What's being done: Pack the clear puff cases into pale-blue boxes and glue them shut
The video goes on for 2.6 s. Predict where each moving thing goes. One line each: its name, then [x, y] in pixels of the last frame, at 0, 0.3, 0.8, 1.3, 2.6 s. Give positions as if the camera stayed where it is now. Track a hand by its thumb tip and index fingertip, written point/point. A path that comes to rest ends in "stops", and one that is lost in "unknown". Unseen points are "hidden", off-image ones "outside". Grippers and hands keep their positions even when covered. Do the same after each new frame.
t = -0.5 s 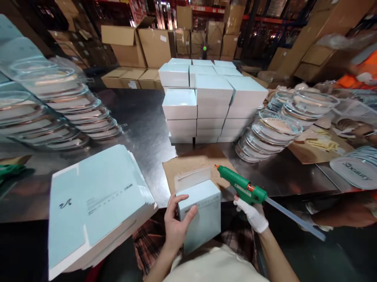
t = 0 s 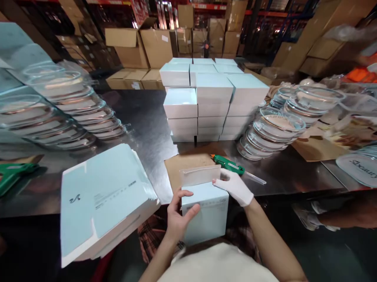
pale-blue box: [204, 210] [197, 214] [197, 216] [191, 194] [176, 84]
left hand: [196, 204]/[188, 199] [188, 199]/[173, 187] [188, 196]/[185, 196] [174, 167]/[173, 170] [160, 197]/[159, 170]
right hand: [215, 178]/[214, 173] [222, 201]/[205, 185] [208, 201]/[203, 190] [211, 214]/[211, 206] [229, 152]/[227, 150]

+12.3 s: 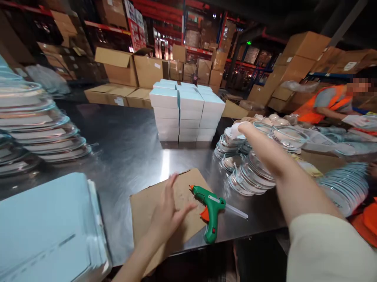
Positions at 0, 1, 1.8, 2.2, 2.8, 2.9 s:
pale-blue box: [44, 231] [44, 231] [44, 231] [44, 231] [139, 234] [156, 235]
stack of clear cases with white top: [230, 143] [238, 156] [234, 148] stops
stack of clear puff cases: [252, 174] [278, 192] [268, 179] [264, 180] stops
left hand: [190, 199]/[174, 172] [232, 162]/[221, 147] [232, 217]/[228, 199] unknown
right hand: [226, 120]/[230, 120] [294, 193]/[298, 176] [263, 204]/[275, 197] [253, 220]/[268, 204] [203, 236]/[201, 230] [196, 247]/[190, 247]

